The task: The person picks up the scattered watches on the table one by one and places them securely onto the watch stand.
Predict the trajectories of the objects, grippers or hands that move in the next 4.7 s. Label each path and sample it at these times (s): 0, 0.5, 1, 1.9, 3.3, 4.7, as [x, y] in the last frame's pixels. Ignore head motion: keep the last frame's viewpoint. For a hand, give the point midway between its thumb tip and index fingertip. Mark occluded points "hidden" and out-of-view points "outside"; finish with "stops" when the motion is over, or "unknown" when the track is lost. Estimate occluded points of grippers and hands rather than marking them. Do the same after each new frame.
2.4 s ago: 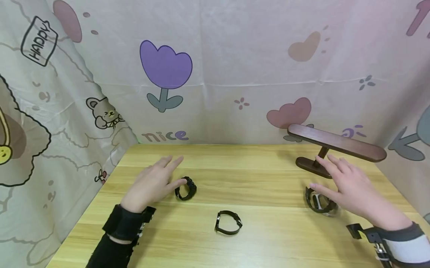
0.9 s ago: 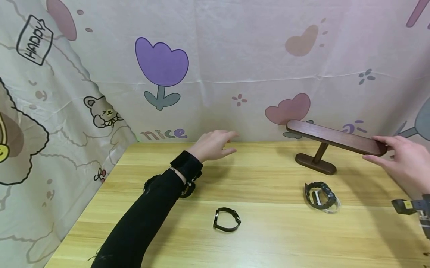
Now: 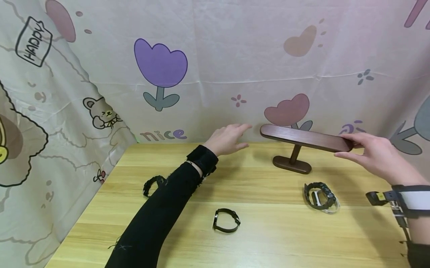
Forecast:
dark wooden T-shaped watch stand: [300, 141] [279, 143] [260, 145] [237, 151] [231, 154] [232, 154]
left hand: [255, 136] [248, 136] [233, 140] [208, 148] [200, 150] [207, 152]
right hand: [346, 147] [319, 145] [298, 145] [274, 149] [269, 150] [313, 174]

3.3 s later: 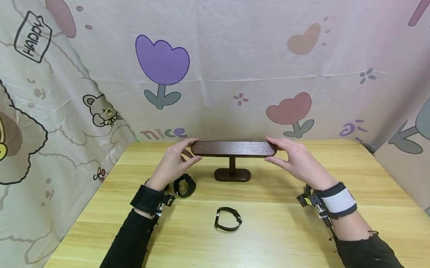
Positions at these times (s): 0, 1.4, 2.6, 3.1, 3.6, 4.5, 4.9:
chunky black digital sports watch: [321, 195] [321, 195] [321, 195] [321, 195] [322, 195] [310, 188] [299, 187]
left hand: [202, 149] [209, 151] [246, 188] [248, 191] stops
right hand: [271, 149] [315, 174] [335, 195] [330, 196] [328, 196] [316, 191] [303, 192]

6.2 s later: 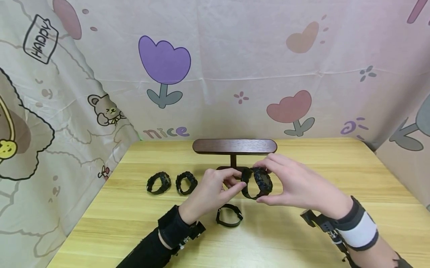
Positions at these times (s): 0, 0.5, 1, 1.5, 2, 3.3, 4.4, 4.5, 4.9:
chunky black digital sports watch: [257, 183] [255, 183] [253, 184] [250, 184] [251, 184] [268, 167] [280, 156] [281, 156] [285, 154]
left hand: [249, 185] [249, 186] [246, 184] [247, 186] [248, 186] [223, 162] [202, 150] stops
right hand: [261, 186] [257, 187] [253, 188] [250, 190] [251, 189] [267, 171] [280, 160] [280, 159] [284, 158]

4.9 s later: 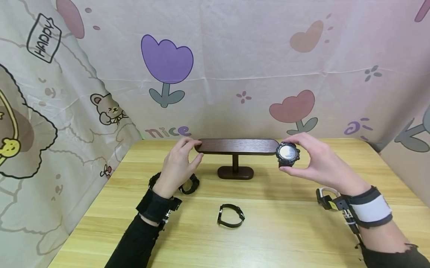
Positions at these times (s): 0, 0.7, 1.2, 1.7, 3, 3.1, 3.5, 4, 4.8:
chunky black digital sports watch: [288, 154] [285, 148] [275, 146] [267, 146] [247, 147] [246, 147] stops
right hand: [287, 159] [286, 152] [277, 149] [268, 148] [247, 150] [246, 150] [243, 150] [243, 151] [247, 151]

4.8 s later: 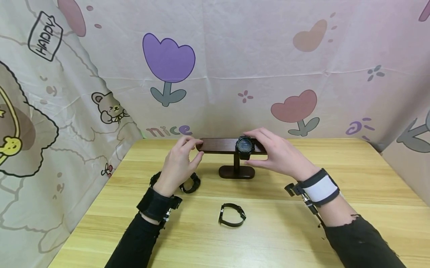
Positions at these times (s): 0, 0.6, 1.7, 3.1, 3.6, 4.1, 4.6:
slim black analog watch: [232, 215] [232, 215] [232, 215] [228, 214] [228, 213] [228, 207] [232, 195]
left hand: [205, 149] [208, 152] [210, 197] [210, 203] [211, 202] [212, 200] [212, 198]
right hand: [249, 151] [247, 162] [228, 211] [225, 222] [227, 220] [229, 210] [233, 198]

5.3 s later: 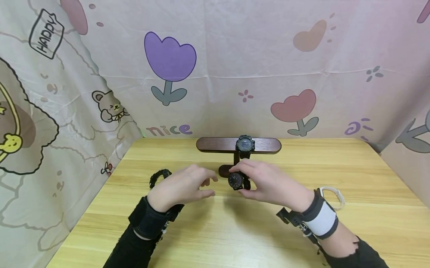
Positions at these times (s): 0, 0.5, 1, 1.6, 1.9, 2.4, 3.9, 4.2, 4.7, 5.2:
slim black analog watch: [238, 181] [245, 173] [255, 164] [270, 151] [281, 146] [289, 143] [282, 144] [279, 145] [274, 145] [273, 145]
left hand: [219, 191] [221, 186] [219, 181] [214, 169] [211, 164] [206, 156] [203, 150] stops
right hand: [239, 183] [246, 175] [258, 166] [273, 154] [284, 150] [293, 146] [286, 146] [284, 147] [277, 147] [275, 147]

